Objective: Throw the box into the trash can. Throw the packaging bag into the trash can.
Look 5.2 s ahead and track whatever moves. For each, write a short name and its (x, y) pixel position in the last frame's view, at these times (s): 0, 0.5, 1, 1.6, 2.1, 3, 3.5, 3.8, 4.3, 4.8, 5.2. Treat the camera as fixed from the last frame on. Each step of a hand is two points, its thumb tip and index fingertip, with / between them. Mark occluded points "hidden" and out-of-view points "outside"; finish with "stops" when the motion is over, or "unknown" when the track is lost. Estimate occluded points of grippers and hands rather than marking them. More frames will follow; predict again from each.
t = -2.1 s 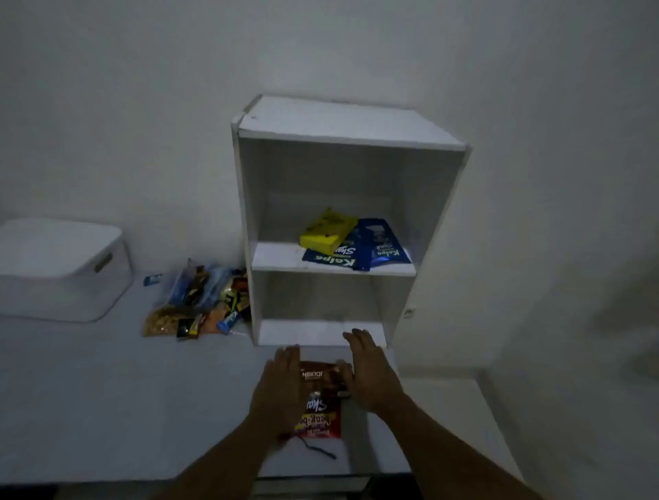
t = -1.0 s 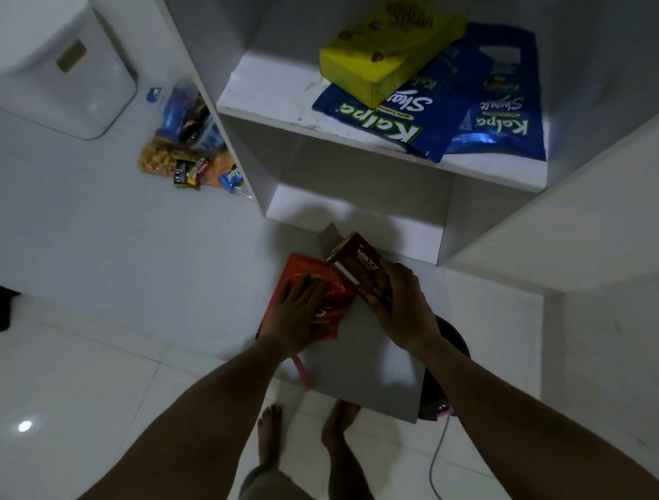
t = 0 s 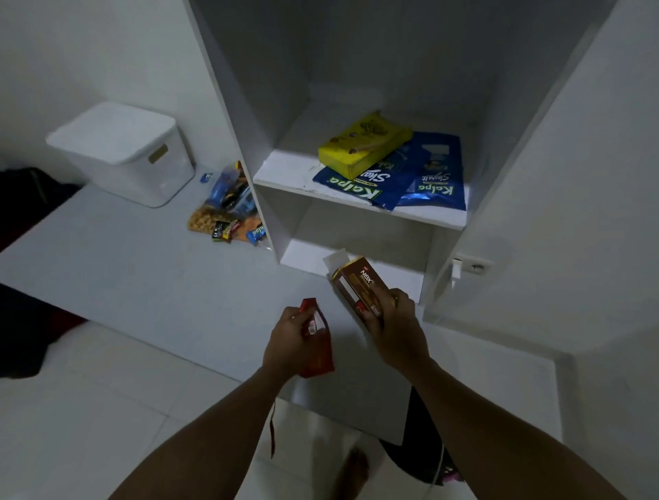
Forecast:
brown Nextar snack box: (362, 289) (416, 367) (490, 395) (463, 413) (430, 400) hidden hidden hidden hidden hidden hidden
red snack packaging bag: (315, 338) (354, 415) (473, 448) (450, 448) hidden hidden hidden hidden hidden hidden hidden
yellow snack box: (364, 144) (364, 144) (364, 144) (364, 144) (364, 144) (364, 144) (376, 138) (342, 137) (326, 141) stops
blue Kalpa packaging bags: (404, 173) (404, 173) (404, 173) (404, 173) (404, 173) (404, 173) (405, 176) (404, 167) (397, 175) (395, 163) (397, 161)
left hand: (323, 330)/(313, 310) (369, 412)/(351, 380) (487, 444)/(469, 433) (460, 443)/(419, 426) (428, 418)/(401, 406) (367, 255)/(338, 241) (378, 155)/(351, 116) (349, 155)/(318, 119) (331, 156)/(300, 126) stops
right hand: (365, 313)/(377, 286) (427, 383)/(431, 355) (506, 394)/(493, 394) (469, 410)/(466, 411) (452, 402)/(450, 404) (423, 245)/(405, 236) (406, 150)/(408, 156) (360, 171)/(379, 141) (370, 169)/(387, 147) (389, 175)/(376, 157) (352, 171)/(375, 161)

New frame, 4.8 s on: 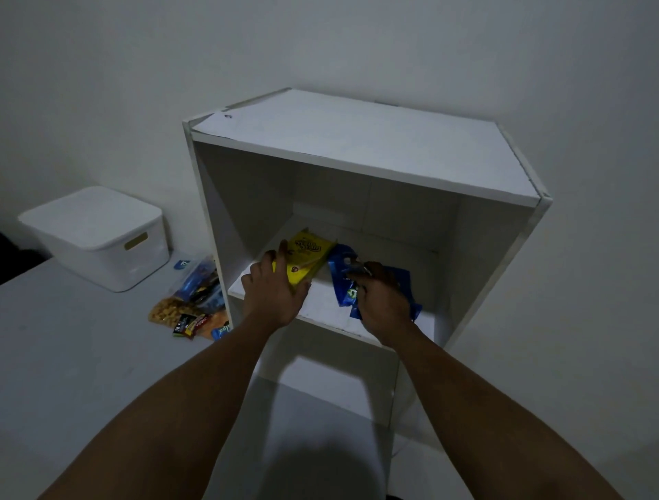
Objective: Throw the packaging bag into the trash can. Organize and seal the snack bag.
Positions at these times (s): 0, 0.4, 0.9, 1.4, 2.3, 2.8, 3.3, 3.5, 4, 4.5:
yellow snack box: (304, 257) (303, 258) (305, 256) (296, 267) outside outside outside outside outside outside
blue Kalpa packaging bags: (369, 283) (371, 285) (370, 290) (359, 289) (437, 468) outside outside outside outside outside
left hand: (308, 278)/(282, 243) (308, 277)/(280, 242) (309, 277)/(283, 241) (304, 294)/(285, 258) outside outside outside outside outside outside
right hand: (363, 295)/(352, 277) (328, 293)/(351, 282) (341, 287)/(348, 256) (343, 282)/(359, 257) (446, 476)/(435, 453) outside outside outside outside (332, 495)/outside

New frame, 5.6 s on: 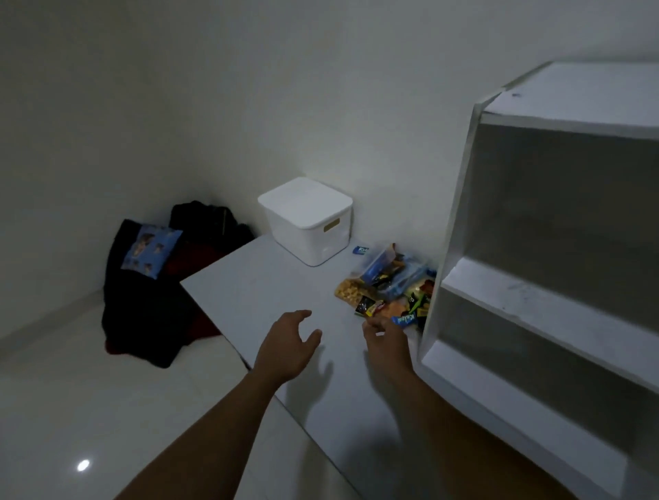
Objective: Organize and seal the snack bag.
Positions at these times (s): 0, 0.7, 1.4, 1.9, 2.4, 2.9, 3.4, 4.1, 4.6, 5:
clear zip bag of yellow snacks: (351, 292) (351, 292) (341, 309) (341, 298) (362, 282) (367, 261) (368, 252) (362, 249) (364, 249) (368, 246)
left hand: (319, 329)/(308, 309) (353, 310)/(350, 297) (322, 318)/(329, 302) (332, 303)/(331, 300) (365, 248)/(365, 257) (364, 245)/(368, 245) (362, 224)/(364, 227) (369, 217)/(368, 220) (371, 217)/(373, 222) (369, 217)/(366, 217)
right hand: (365, 322)/(363, 321) (376, 315)/(374, 315) (349, 301)/(359, 305) (355, 294)/(351, 286) (369, 270)/(371, 260) (374, 248)/(375, 244) (380, 233)/(376, 234) (372, 222)/(373, 225) (375, 224)/(374, 227) (386, 222)/(382, 225)

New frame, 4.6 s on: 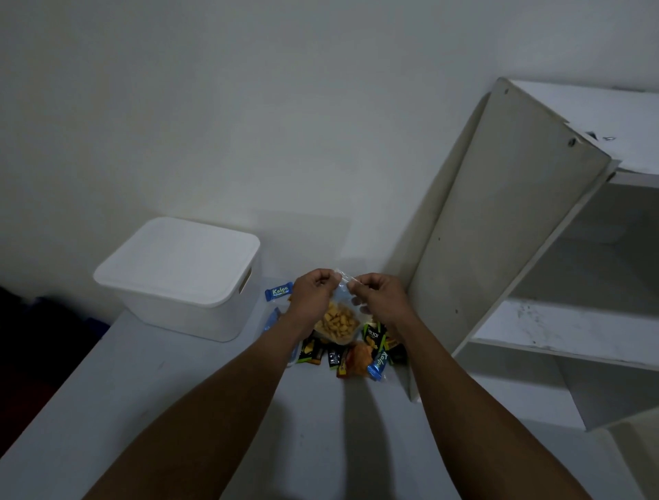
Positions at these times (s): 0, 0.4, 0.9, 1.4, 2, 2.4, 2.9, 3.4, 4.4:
clear zip bag of yellow snacks: (338, 314) (341, 309) (344, 305) (347, 310) (344, 313) (340, 315) (338, 317) (348, 326) (357, 317)
left hand: (338, 274)/(341, 279) (335, 274)/(334, 276) (339, 269)/(320, 259) (343, 271)/(352, 272) (342, 274)/(348, 280) (339, 281)/(343, 284) (344, 285)/(339, 266) (349, 296)/(343, 276) (348, 293)/(346, 270)
right hand: (350, 283)/(350, 287) (361, 276)/(357, 281) (360, 273)/(359, 278) (378, 259)/(359, 266) (356, 276)/(356, 284) (359, 284)/(358, 290) (362, 290)/(362, 296) (366, 290)/(363, 296) (374, 281)/(368, 289)

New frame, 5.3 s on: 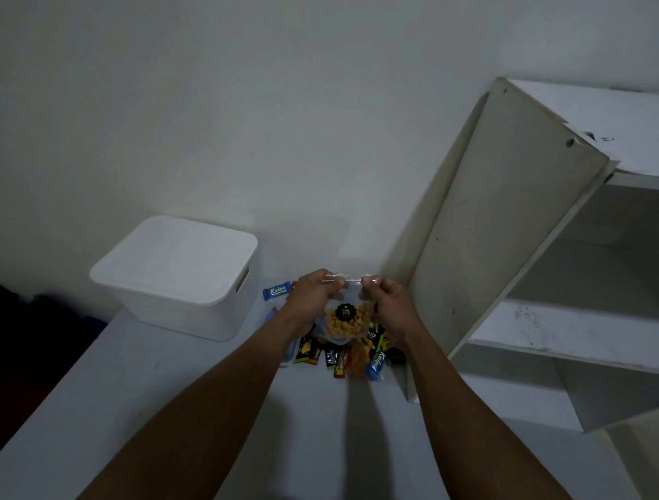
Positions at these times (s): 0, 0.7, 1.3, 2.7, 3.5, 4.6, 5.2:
clear zip bag of yellow snacks: (347, 311) (333, 431) (339, 429) (333, 429) stops
clear zip bag of orange snacks: (357, 360) (357, 360) (357, 360) (362, 342) (351, 342) (340, 349) (340, 346)
left hand: (341, 279)/(344, 284) (323, 428)/(317, 407) (344, 417)/(332, 407) (339, 346)/(341, 347) (336, 323)/(333, 318) (340, 318)/(342, 319) (338, 314)/(339, 316)
right hand: (362, 280)/(357, 286) (348, 427)/(345, 427) (387, 367)/(386, 365) (388, 321)/(405, 312) (373, 314)/(363, 313) (347, 321)/(348, 329) (347, 320)/(350, 328)

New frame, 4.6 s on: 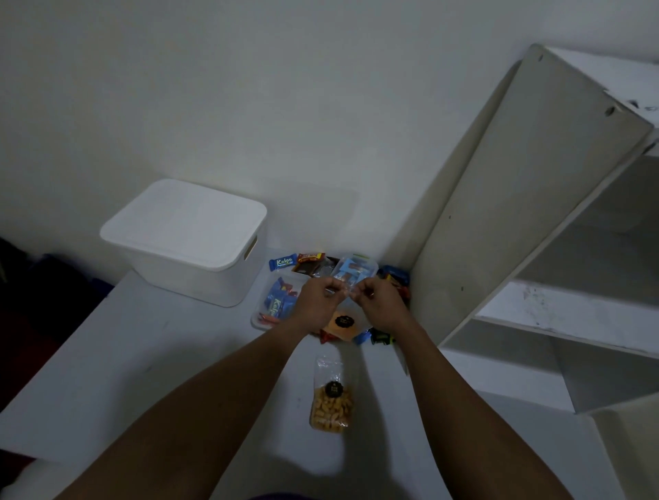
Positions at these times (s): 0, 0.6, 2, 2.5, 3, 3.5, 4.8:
clear zip bag of orange snacks: (345, 320) (345, 317) (347, 321) (344, 320) (350, 322) (347, 336) (359, 360)
left hand: (346, 289)/(348, 290) (344, 285)/(345, 287) (349, 299)/(344, 270) (351, 294)/(351, 271) (339, 296)/(337, 282) (336, 304)/(337, 306) (352, 327)/(350, 326)
right hand: (353, 292)/(354, 300) (353, 292)/(357, 299) (358, 294)/(355, 296) (358, 292)/(354, 299) (367, 294)/(364, 301) (355, 313)/(352, 315) (376, 362)/(369, 364)

